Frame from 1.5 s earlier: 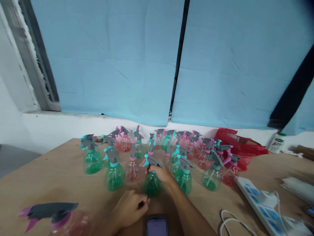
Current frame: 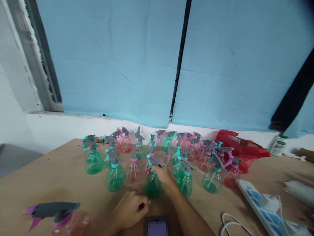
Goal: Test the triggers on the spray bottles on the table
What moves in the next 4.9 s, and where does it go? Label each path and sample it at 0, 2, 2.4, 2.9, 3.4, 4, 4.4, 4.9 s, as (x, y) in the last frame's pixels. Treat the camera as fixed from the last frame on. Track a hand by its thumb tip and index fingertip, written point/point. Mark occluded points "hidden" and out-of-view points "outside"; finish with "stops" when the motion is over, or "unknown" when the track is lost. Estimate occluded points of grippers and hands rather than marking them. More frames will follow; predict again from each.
green spray bottle: (154, 182) (96, 195) stops
green spray bottle: (115, 174) (113, 175) (115, 174) (148, 175) (156, 181) stops
left hand: (148, 203)/(141, 214) (151, 212)/(154, 208) (149, 214)/(153, 212) (150, 208)/(143, 218) (150, 207)/(141, 216) (151, 205)/(142, 216) stops
right hand: (151, 168)/(146, 166) (114, 162)/(115, 157) (122, 159)/(122, 158) (148, 154)/(153, 155) (153, 168)/(147, 164) (154, 168)/(151, 168) stops

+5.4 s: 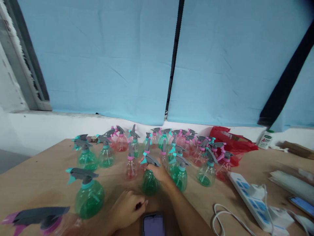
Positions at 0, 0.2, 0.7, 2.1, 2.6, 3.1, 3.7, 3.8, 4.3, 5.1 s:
green spray bottle: (151, 179) (151, 179) (143, 172) (110, 177) stops
pink spray bottle: (130, 167) (130, 167) (130, 167) hidden (132, 172) (143, 179) (147, 180) stops
right hand: (146, 167)/(141, 164) (147, 166)/(144, 165) (145, 156)/(145, 151) (123, 150)/(126, 139) (128, 158)/(127, 156) (141, 166)/(132, 161) (144, 167)/(139, 168) (144, 168)/(138, 168) (145, 167)/(138, 165) (145, 166)/(141, 167)

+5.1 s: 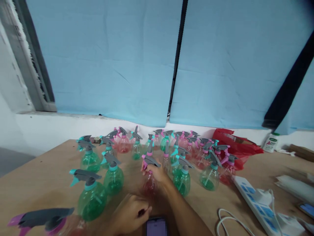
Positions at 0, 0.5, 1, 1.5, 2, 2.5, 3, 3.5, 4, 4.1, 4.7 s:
pink spray bottle: (150, 181) (150, 181) (140, 175) (131, 168) stops
pink spray bottle: (148, 162) (148, 162) (148, 162) (148, 162) (149, 162) (152, 178) stops
left hand: (150, 207)/(140, 217) (150, 207)/(140, 217) (150, 210)/(142, 219) (146, 215)/(142, 221) (149, 210)/(141, 219) (150, 209)/(140, 220) stops

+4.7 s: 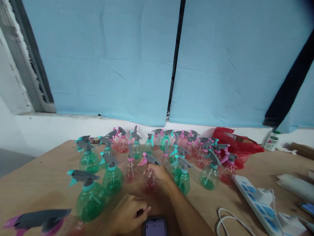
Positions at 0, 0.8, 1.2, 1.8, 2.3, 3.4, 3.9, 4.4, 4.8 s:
pink spray bottle: (151, 180) (150, 179) (150, 179) (149, 172) (143, 165) stops
pink spray bottle: (166, 162) (166, 162) (166, 162) (166, 162) (166, 162) (157, 168) (152, 177) (151, 181) (151, 182)
right hand: (147, 167)/(142, 164) (146, 167)/(145, 167) (145, 167)/(144, 166) (148, 163)/(151, 150) (148, 162)/(152, 149) (154, 163)/(154, 147) (149, 165)/(148, 155) (147, 167)/(141, 165) (148, 169)/(144, 169)

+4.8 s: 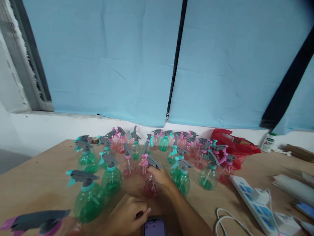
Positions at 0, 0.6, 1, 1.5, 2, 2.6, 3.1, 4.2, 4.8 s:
pink spray bottle: (152, 182) (152, 182) (151, 182) (151, 182) (150, 180) (159, 167) hidden (162, 163) (162, 163)
green spray bottle: (182, 180) (182, 180) (182, 180) (182, 180) (182, 180) (182, 180) (182, 180) (169, 180) (156, 183)
right hand: (148, 169)/(144, 169) (149, 168)/(145, 167) (149, 168)/(146, 167) (149, 168)/(146, 167) (148, 166)/(143, 163) (157, 155)/(160, 148) unknown

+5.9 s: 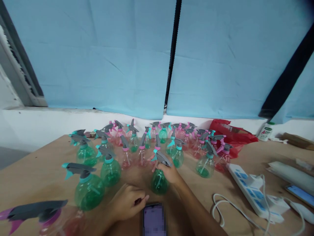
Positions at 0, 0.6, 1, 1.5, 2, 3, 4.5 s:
green spray bottle: (159, 177) (159, 178) (159, 178) (159, 179) (158, 177) (173, 168) (176, 168)
green spray bottle: (178, 155) (178, 155) (178, 155) (178, 155) (178, 155) (178, 155) (150, 174)
right hand: (157, 166)/(152, 161) (155, 168)/(150, 163) (156, 167)/(150, 165) (156, 168)/(151, 165) (154, 164)/(152, 160) (178, 154)/(176, 150) (148, 160)/(146, 156)

